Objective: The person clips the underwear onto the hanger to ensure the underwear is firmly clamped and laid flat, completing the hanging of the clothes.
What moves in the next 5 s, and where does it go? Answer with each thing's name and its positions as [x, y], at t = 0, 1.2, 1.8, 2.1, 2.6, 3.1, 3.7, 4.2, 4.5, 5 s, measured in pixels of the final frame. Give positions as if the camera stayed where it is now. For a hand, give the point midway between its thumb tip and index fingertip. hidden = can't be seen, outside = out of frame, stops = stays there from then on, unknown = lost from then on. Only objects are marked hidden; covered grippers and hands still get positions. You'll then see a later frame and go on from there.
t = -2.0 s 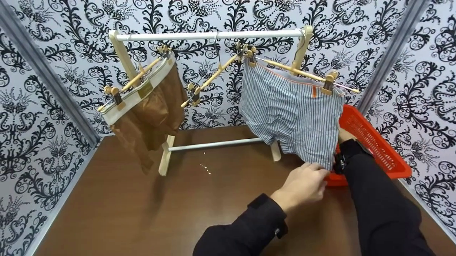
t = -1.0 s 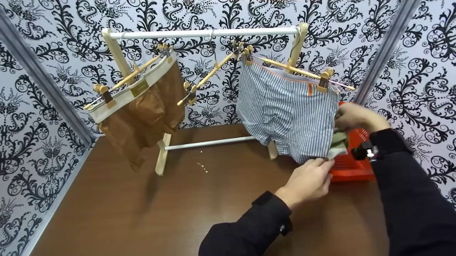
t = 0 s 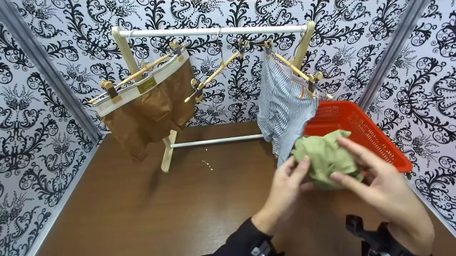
green underwear with white waistband: [324, 158] [221, 174] [230, 173] [234, 174] [234, 166] [214, 179] [210, 176] [208, 181] [213, 180] [216, 176]
left hand: [314, 158] [216, 173] [222, 173] [221, 158] [217, 160] [206, 151] [201, 151] [200, 152] [196, 150] [190, 149]
right hand: [338, 159] [229, 158] [234, 154] [241, 147] [252, 142] [228, 161] [220, 173] [218, 184] [222, 179] [238, 161]

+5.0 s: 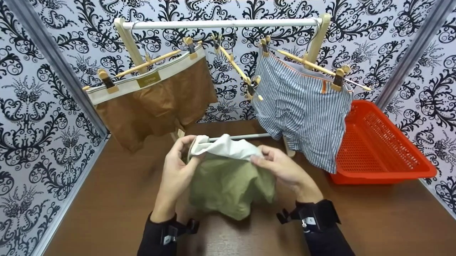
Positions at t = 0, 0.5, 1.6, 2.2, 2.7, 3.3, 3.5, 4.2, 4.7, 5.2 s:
green underwear with white waistband: [229, 176] [231, 171] [238, 192] [249, 192] [247, 191] [248, 191] [248, 191] [234, 169] [246, 171] [257, 181]
left hand: [204, 147] [203, 153] [220, 190] [235, 204] [225, 208] [225, 204] [226, 199] [192, 148] [201, 155] [227, 173]
right hand: [252, 161] [270, 145] [276, 165] [276, 184] [276, 186] [275, 183] [275, 180] [293, 138] [293, 136] [280, 144]

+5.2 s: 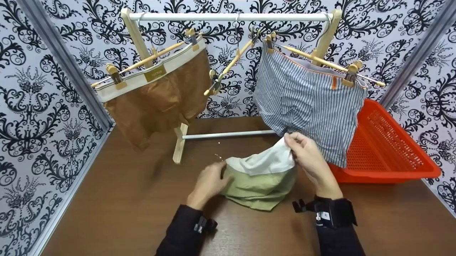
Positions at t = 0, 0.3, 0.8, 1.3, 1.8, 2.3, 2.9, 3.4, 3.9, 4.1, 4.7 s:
green underwear with white waistband: [261, 178] [254, 184] [243, 187] [245, 187] [246, 179] [256, 172] [249, 168] [244, 180] [240, 194] [238, 193] [241, 183]
left hand: [230, 169] [223, 180] [228, 178] [228, 179] [220, 155] [206, 154] [202, 150] [183, 143] [197, 161] [199, 160] [202, 152]
right hand: [285, 141] [265, 164] [254, 203] [257, 202] [264, 168] [293, 134] [295, 135] [302, 141] [281, 157] [279, 156] [284, 146]

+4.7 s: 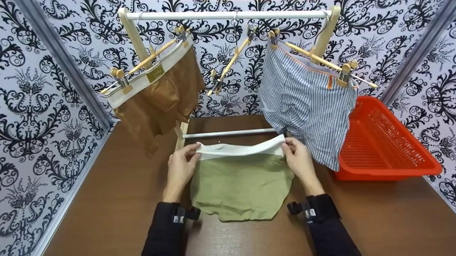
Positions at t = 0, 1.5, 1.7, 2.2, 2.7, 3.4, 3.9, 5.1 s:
green underwear with white waistband: [241, 181] [244, 180] [244, 180] [243, 180] [243, 182] [242, 181] [243, 184] [253, 199]
left hand: [201, 151] [231, 191] unknown
right hand: [283, 144] [270, 185] [270, 188] [264, 192] unknown

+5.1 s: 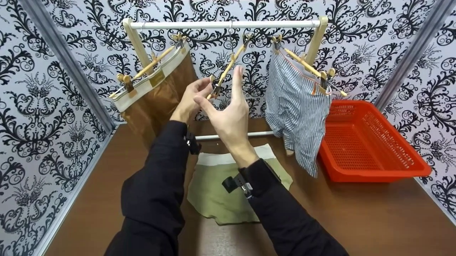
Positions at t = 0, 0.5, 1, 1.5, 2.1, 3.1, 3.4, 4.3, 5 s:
wooden clip hanger: [230, 65] [230, 67] [235, 62] [237, 56] [238, 76] [234, 104] [238, 116] [234, 134] [231, 142]
left hand: [216, 83] [232, 65] [238, 53] [239, 46] [236, 66] [225, 101] [219, 112] [195, 133] [198, 144]
right hand: [221, 85] [232, 87] [242, 82] [246, 78] [262, 97] [281, 111] [280, 119] [271, 128] [269, 140]

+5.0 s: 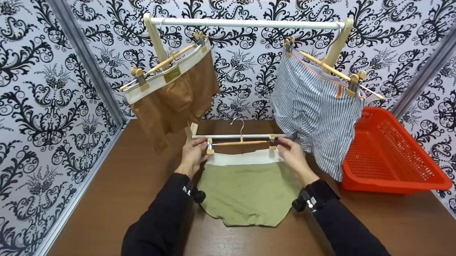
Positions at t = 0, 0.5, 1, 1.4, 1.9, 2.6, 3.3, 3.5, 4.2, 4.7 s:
green underwear with white waistband: [247, 187] [247, 187] [247, 187] [247, 187] [247, 187] [247, 187] [247, 187] [237, 188] stops
wooden clip hanger: [242, 143] [242, 146] [246, 150] [248, 151] stops
left hand: [209, 143] [211, 145] [215, 149] [219, 150] [220, 152] [211, 149] [213, 162] stops
right hand: [281, 143] [283, 146] [285, 149] [288, 150] [286, 151] [263, 148] [226, 148] [224, 151] [221, 156] [222, 152]

